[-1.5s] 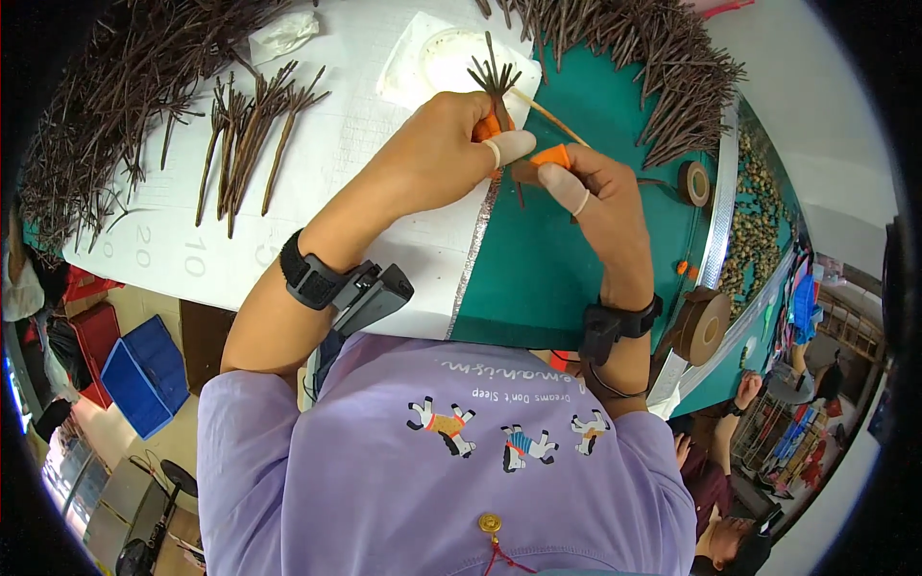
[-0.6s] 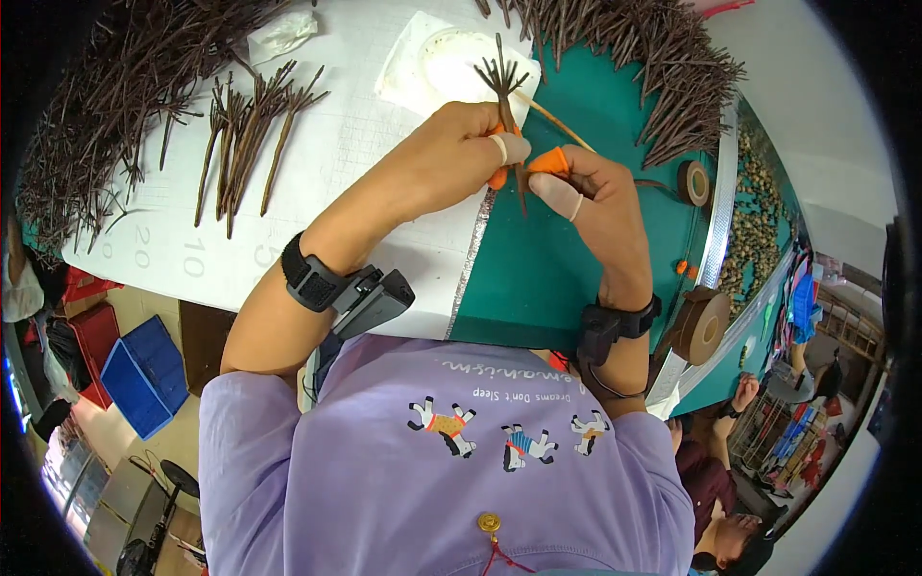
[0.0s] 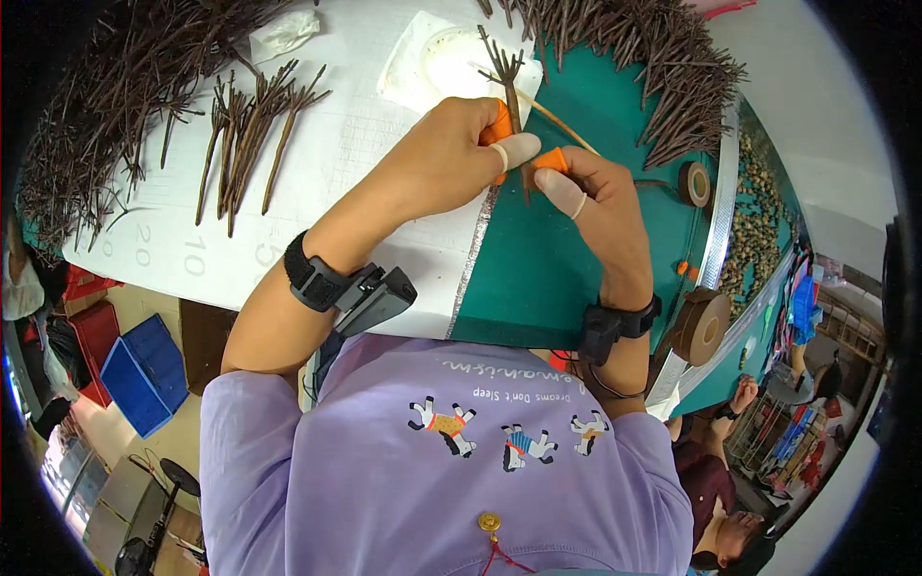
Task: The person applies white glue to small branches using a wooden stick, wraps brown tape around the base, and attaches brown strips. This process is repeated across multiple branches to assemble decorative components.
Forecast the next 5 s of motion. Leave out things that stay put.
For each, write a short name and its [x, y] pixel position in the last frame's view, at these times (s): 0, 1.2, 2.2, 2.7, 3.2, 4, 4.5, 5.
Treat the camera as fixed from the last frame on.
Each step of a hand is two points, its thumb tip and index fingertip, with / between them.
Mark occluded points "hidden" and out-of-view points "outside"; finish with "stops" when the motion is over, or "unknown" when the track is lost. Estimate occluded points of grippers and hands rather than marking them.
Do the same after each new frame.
long brown forked branch: [514, 115] [489, 116] [504, 107] [486, 109] [509, 94] [539, 139] [469, 34] [636, 223]
brown tape strip: [536, 173] [554, 177] [553, 174] [552, 176] [558, 172] [647, 216] [549, 317] [549, 317]
left hand: [528, 148]/[500, 159] [516, 135]/[504, 150] [518, 144]/[504, 152] [513, 145]/[504, 154] [512, 139]/[497, 132] [537, 163]/[530, 148] [502, 81]/[505, 99] [625, 251]/[608, 252]
right hand: [542, 174]/[535, 180] [521, 180]/[526, 180] [524, 172]/[522, 176] [523, 178]/[520, 178] [532, 168]/[529, 172] [545, 152]/[532, 162] [570, 199]/[551, 151] [494, 308]/[496, 267]

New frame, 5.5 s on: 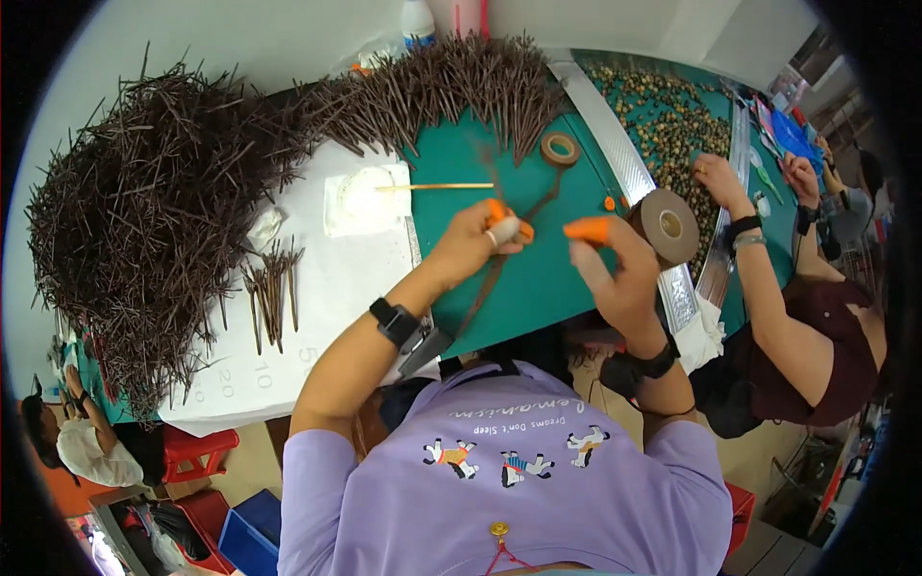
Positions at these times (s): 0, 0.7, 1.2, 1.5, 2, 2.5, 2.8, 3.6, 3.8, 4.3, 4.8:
long brown forked branch: [497, 187] [362, 183] [344, 202] [323, 204] [316, 204] [319, 202] [322, 201] [319, 205] [321, 205] [321, 202] [329, 205]
wooden glue stick: [436, 186] [436, 186] [436, 186] [426, 187] [416, 176] [415, 190] [423, 174] [416, 185] stops
left hand: [516, 223]/[518, 228] [399, 186]/[409, 187] [377, 194]/[391, 191] [350, 191]/[360, 185] [342, 190]/[352, 185] [346, 191]/[358, 188] [343, 190]/[358, 187] [348, 191]/[356, 186] [349, 191]/[357, 186] [348, 189]/[357, 186] [352, 194]/[365, 191]
right hand: [570, 265]/[569, 244] [425, 201]/[429, 189] [430, 205]/[423, 193] [451, 187]/[446, 177] [448, 176]/[436, 164] [449, 182]/[434, 173] [455, 175]/[443, 163] stops

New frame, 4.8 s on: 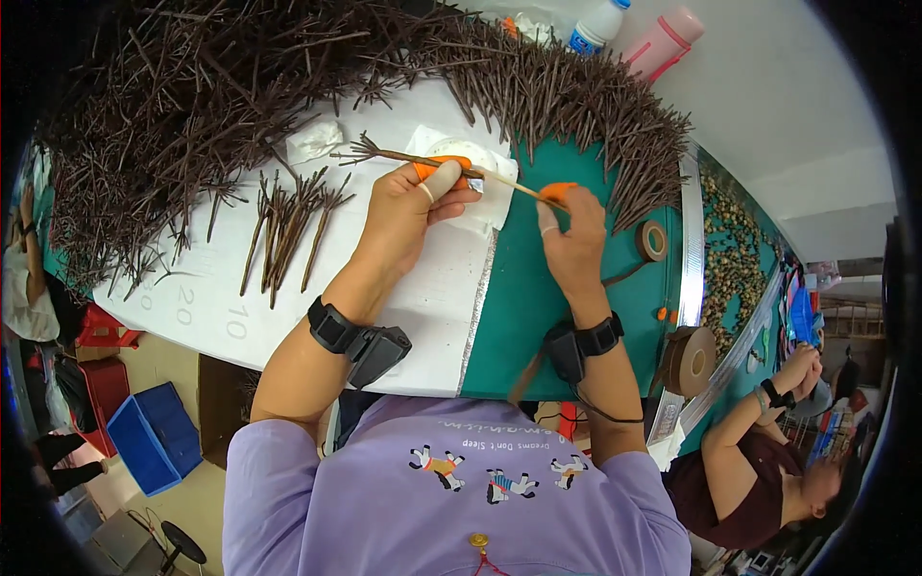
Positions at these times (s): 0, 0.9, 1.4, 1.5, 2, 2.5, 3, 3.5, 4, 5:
long brown forked branch: [415, 160] [444, 186] [444, 186] [447, 188] [458, 207] [460, 212] [452, 202] [453, 199] [448, 199] [457, 199]
left hand: [452, 165]/[464, 169] [490, 202]/[498, 207] [490, 200]/[498, 206] [491, 203]/[501, 208] [508, 216]/[514, 217] [511, 225]/[506, 236] [499, 206]/[499, 224] [483, 193]/[491, 212] [490, 204]/[496, 210] [487, 209]/[496, 201]
right hand: [550, 208]/[551, 194] [517, 237]/[526, 220] [517, 233]/[525, 219] [518, 233]/[527, 221] [526, 225]/[531, 215] [545, 223]/[535, 211] [522, 234]/[532, 213] [521, 233]/[531, 205] [528, 230]/[527, 206] [532, 232]/[546, 208]

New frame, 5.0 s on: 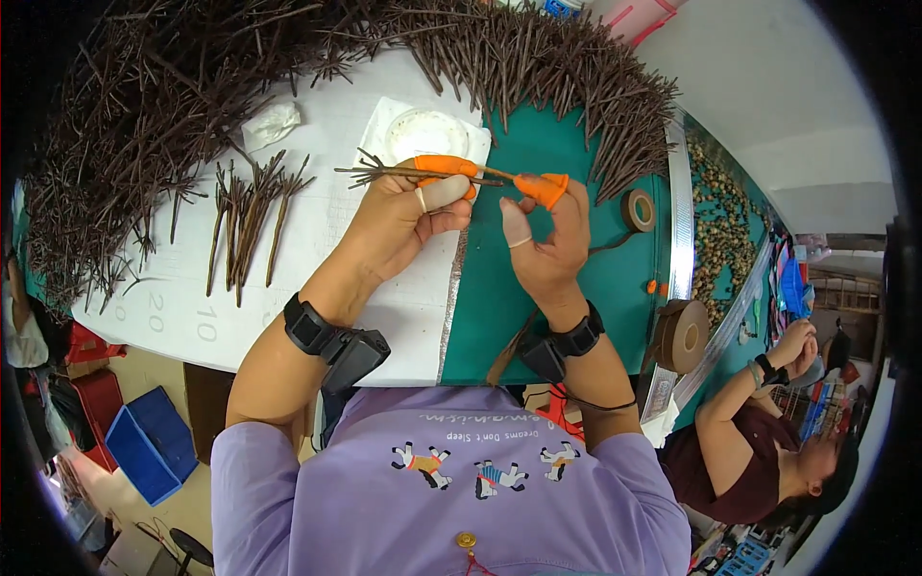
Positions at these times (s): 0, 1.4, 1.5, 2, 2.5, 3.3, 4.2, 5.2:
long brown forked branch: [424, 174] [441, 150] [443, 148] [436, 150] [432, 146] hidden hidden hidden
left hand: [457, 183]/[467, 173] [467, 193]/[480, 167] [466, 187]/[479, 164] [450, 162]/[463, 161] [446, 157]/[456, 161] [246, 237]/[216, 245] [471, 187]/[476, 187] [386, 131]/[399, 122]
right hand: [508, 205]/[522, 179] [514, 200]/[526, 161] [514, 199]/[526, 161] [515, 201]/[518, 172] [496, 202]/[504, 175] [590, 174]/[590, 151] [595, 158]/[617, 122] [512, 183]/[513, 161]

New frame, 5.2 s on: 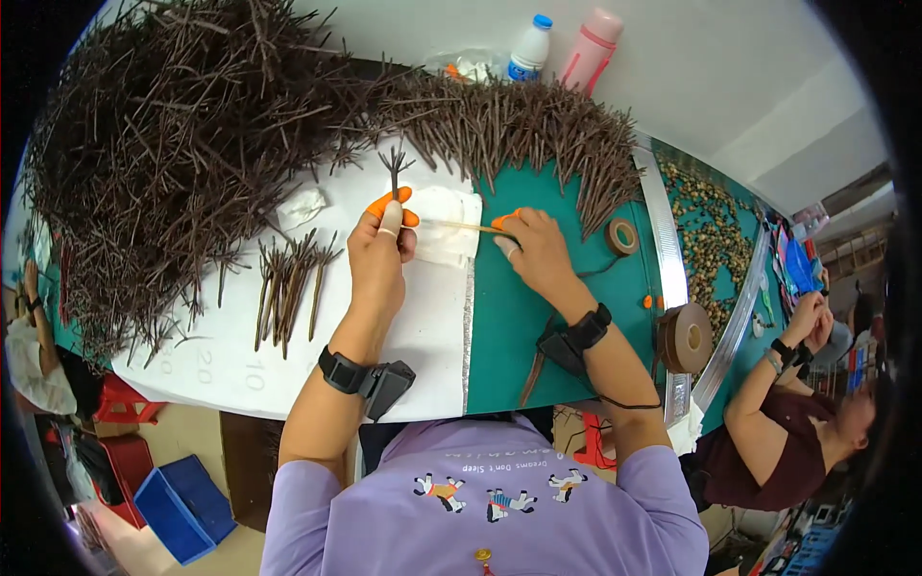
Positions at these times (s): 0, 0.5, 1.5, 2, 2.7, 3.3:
short dark forked branch: [395, 180] [403, 179] [422, 189] [434, 195] [415, 185] [447, 207]
wooden glue stick: [475, 228] [463, 232] [498, 213] [494, 214] [496, 223] [496, 223]
brown tape strip: [539, 360] [539, 360] [539, 360] [539, 360] [539, 360] [568, 266]
left hand: [397, 206]/[405, 197] [399, 206]/[405, 199] [417, 212]/[415, 204] [427, 218]/[428, 212] [413, 209]/[418, 201] [438, 233]/[450, 216]
right hand: [506, 236]/[503, 217] [519, 238]/[509, 227] [526, 227]/[522, 214] [524, 228]/[521, 217] [565, 261]/[556, 251] [562, 278]/[567, 276]

